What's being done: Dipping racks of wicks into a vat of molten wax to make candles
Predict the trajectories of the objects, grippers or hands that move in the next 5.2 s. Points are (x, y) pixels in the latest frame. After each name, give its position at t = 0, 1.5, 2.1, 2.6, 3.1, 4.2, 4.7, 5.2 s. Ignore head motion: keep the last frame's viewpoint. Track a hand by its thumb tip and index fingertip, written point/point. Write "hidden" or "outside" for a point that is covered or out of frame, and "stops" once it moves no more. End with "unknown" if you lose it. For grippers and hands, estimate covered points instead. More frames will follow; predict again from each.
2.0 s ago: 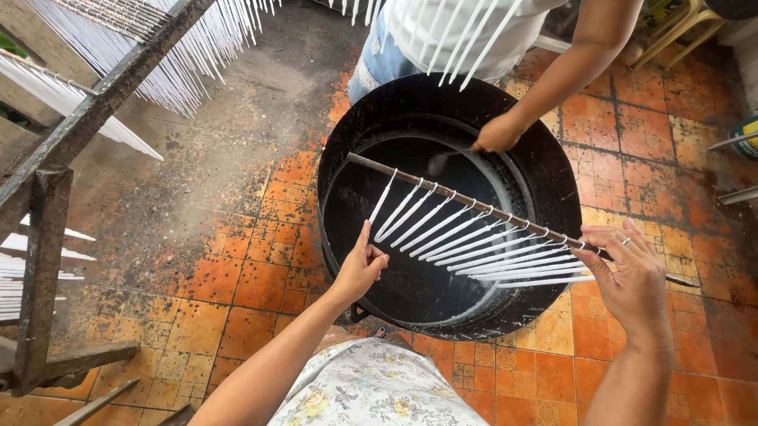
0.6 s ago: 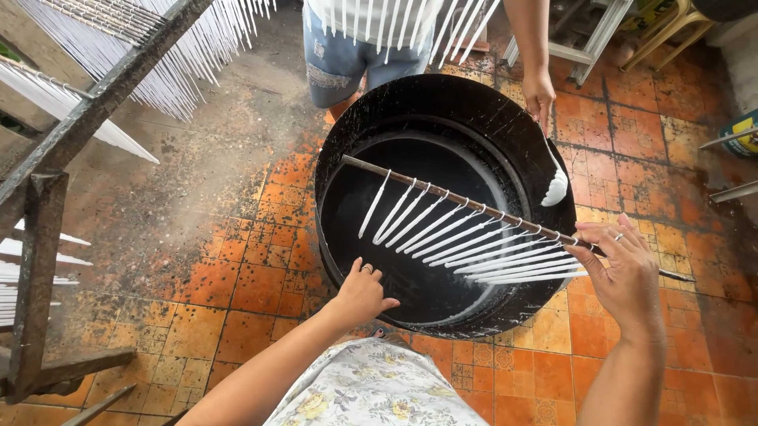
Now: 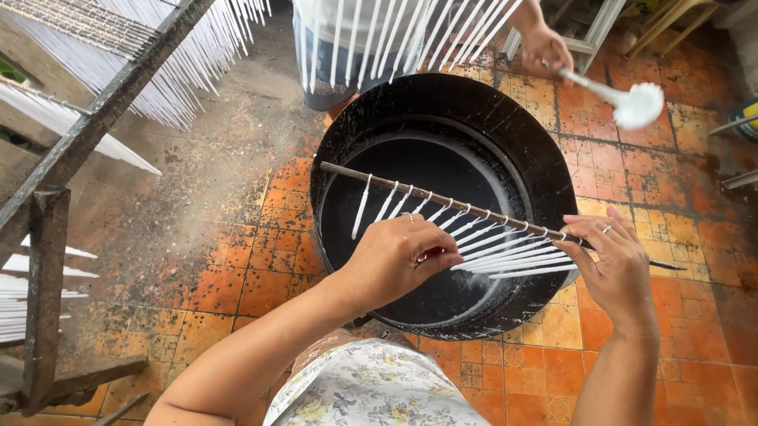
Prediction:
wooden rod with hanging white candles: (480, 222) (482, 240) (496, 242) (515, 241) (557, 237) (492, 208) (449, 154) (419, 184)
left hand: (459, 260)/(453, 255) (467, 234)/(474, 212) (487, 237)/(482, 224) (505, 237)/(502, 222) (544, 236)/(529, 226) (483, 202)/(475, 200) (443, 147)/(438, 145) (408, 189)/(404, 187)
right hand: (558, 244)/(564, 235) (556, 258)/(563, 245) (549, 287)/(557, 279) (475, 278)/(485, 247) (463, 315)/(474, 338) (463, 305)/(468, 286) (463, 291)/(470, 280) (468, 282)/(473, 271)

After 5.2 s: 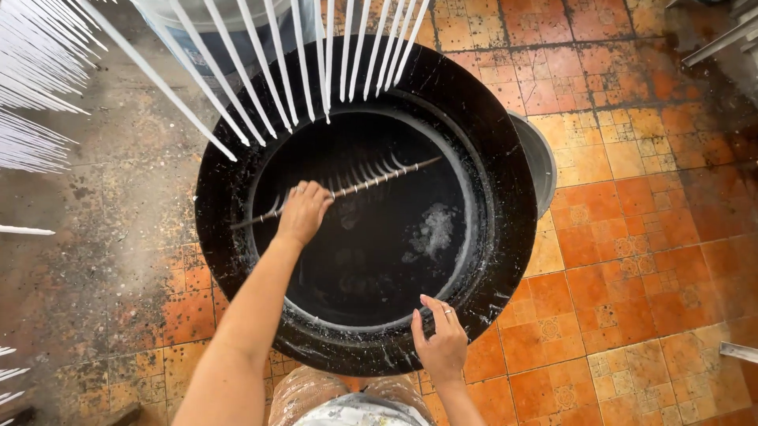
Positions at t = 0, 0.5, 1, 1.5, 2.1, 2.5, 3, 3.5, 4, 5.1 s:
wooden rod with hanging white candles: (343, 191) (351, 225) (358, 222) (360, 206) (375, 230) (382, 280) (380, 301) (376, 305) (379, 304) (389, 287)
left hand: (332, 201)/(327, 199) (346, 232)/(343, 229) (350, 231)/(345, 230) (348, 212)/(342, 211) (368, 229)/(349, 226) (374, 284)/(353, 274) (367, 309)/(350, 297) (358, 306)/(347, 295) (358, 305)/(347, 290) (326, 324)/(331, 324)
right hand: (418, 312)/(421, 297) (424, 305)/(425, 294) (425, 305)/(424, 297) (416, 317)/(421, 303) (521, 277)/(526, 263) (540, 267)/(548, 233) (546, 289)/(547, 278) (523, 300)/(531, 275) (503, 306)/(508, 284) (516, 306)/(516, 293)

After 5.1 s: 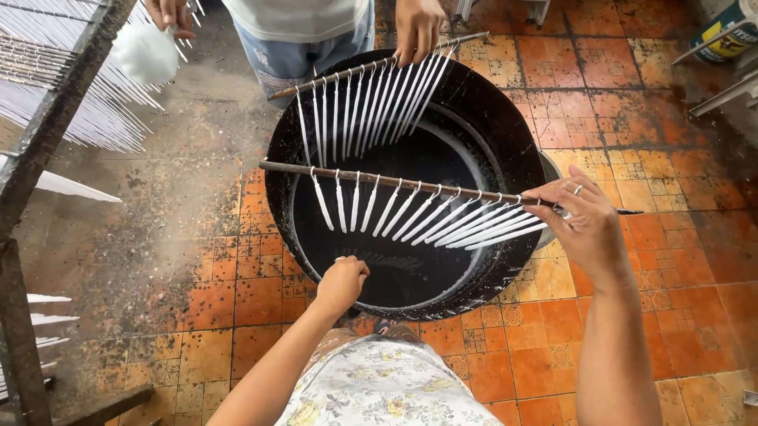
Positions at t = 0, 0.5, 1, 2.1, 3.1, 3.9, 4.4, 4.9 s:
wooden rod with hanging white candles: (432, 199) (427, 195) (422, 196) (415, 221) (397, 251) (412, 222) stops
left hand: (361, 274)/(365, 276) (362, 271)/(366, 275) (379, 273)/(352, 286) (398, 220)/(393, 210) (383, 255)/(376, 250) (394, 223)/(384, 216) (395, 212)/(385, 205) (400, 218)/(391, 209)
right hand: (529, 211)/(529, 197) (525, 208)/(526, 197) (519, 207)/(520, 197) (480, 230)/(482, 222) (465, 262)/(469, 246) (533, 233)/(535, 224) (490, 215)/(490, 203) (507, 225)/(509, 216)

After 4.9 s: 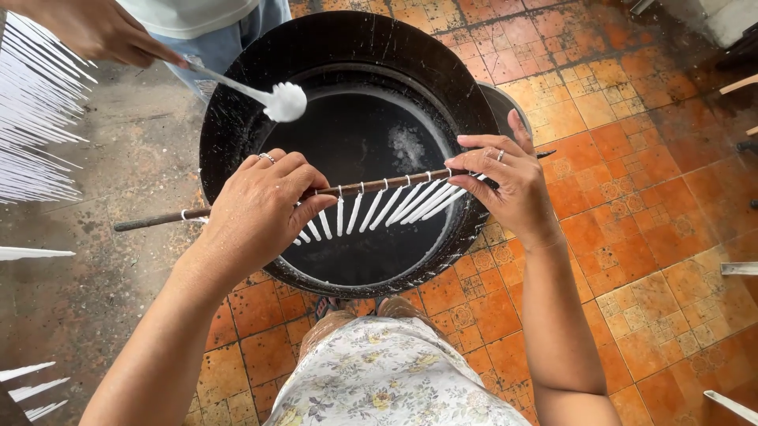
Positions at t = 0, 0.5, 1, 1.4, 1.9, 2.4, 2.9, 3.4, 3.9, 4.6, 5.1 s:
wooden rod with hanging white candles: (349, 195) (354, 200) (356, 204) (358, 206) (367, 202) (368, 198) (374, 187) (390, 190) (387, 196) (336, 107) (336, 145)
left hand: (333, 198)/(324, 190) (335, 204)/(324, 198) (338, 206)/(326, 201) (341, 209)/(332, 202) (349, 206)/(342, 193) (258, 264)/(250, 270) (266, 263)/(261, 268) (381, 189)/(373, 178) (375, 196)/(372, 187) (332, 101)/(324, 100) (323, 154)/(328, 151)
right hand: (448, 175)/(448, 165) (466, 185)/(471, 169) (469, 182)/(474, 174) (452, 195)/(458, 174) (448, 187)/(450, 178) (450, 186)/(452, 180) (457, 174)/(459, 166) (440, 179)/(445, 171) (435, 185)/(438, 173) (397, 243)/(395, 223) (394, 223)/(392, 208)

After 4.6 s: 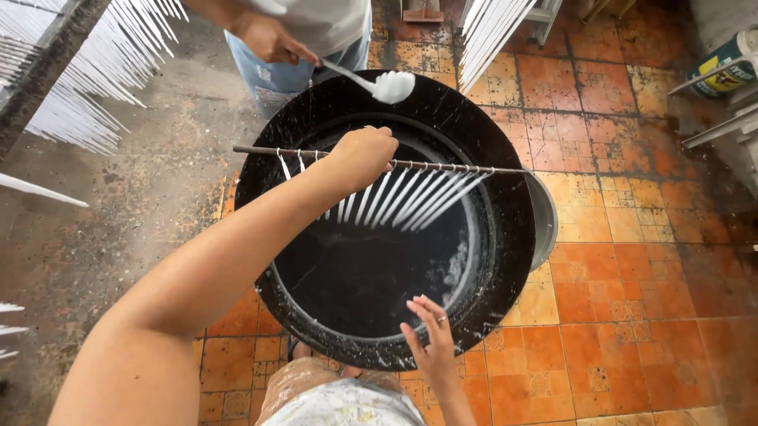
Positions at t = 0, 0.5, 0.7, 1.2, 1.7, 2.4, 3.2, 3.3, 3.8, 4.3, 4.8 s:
wooden rod with hanging white candles: (388, 172) (372, 195) (370, 220) (371, 237) (375, 213) (404, 216) (412, 248) (413, 246) (399, 263) (398, 274) (396, 268)
left hand: (387, 165)/(379, 162) (356, 199)/(362, 198) (353, 226)/(362, 222) (354, 245)/(364, 236) (371, 217)/(368, 213) (407, 212)/(400, 201) (410, 244)/(406, 226) (408, 242)/(399, 226) (399, 270)/(391, 238) (389, 275)/(383, 261) (393, 269)/(384, 258)
right hand: (404, 326)/(408, 304) (406, 301)/(408, 284) (408, 297)/(411, 282) (409, 300)/(413, 286) (405, 304)/(408, 292) (446, 219)/(452, 197) (466, 248)/(470, 240) (466, 251)/(471, 242) (453, 267)/(456, 259) (499, 291)/(513, 255) (521, 284)/(526, 275)

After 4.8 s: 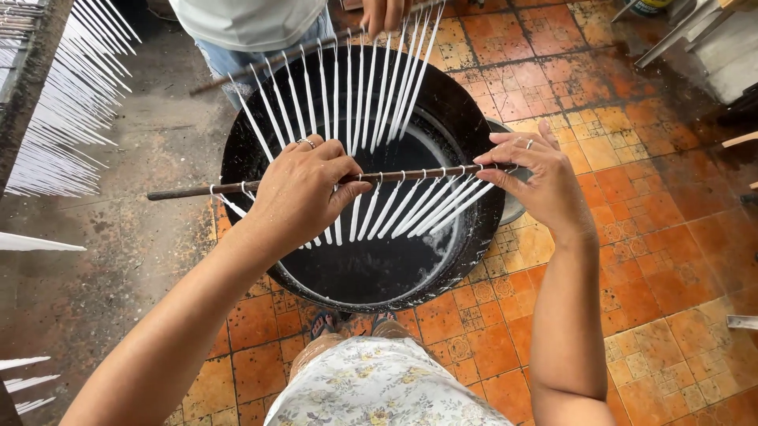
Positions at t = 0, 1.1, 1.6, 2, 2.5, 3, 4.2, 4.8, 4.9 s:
wooden rod with hanging white candles: (370, 186) (344, 160) (342, 159) (346, 141) (372, 135) (393, 143) (410, 162) (419, 173) (419, 174)
left hand: (365, 183)/(357, 178) (337, 165)/(331, 162) (337, 166)/(331, 163) (339, 140)/(332, 138) (362, 130)/(355, 127) (379, 132)/(373, 131) (401, 161)/(394, 158) (409, 172)/(401, 168) (410, 174)/(401, 169)
right hand: (478, 172)/(481, 164) (452, 204)/(455, 191) (452, 217)/(453, 203) (428, 243)/(427, 229) (400, 281)/(401, 271) (384, 279)/(386, 278) (354, 260)/(358, 232) stops

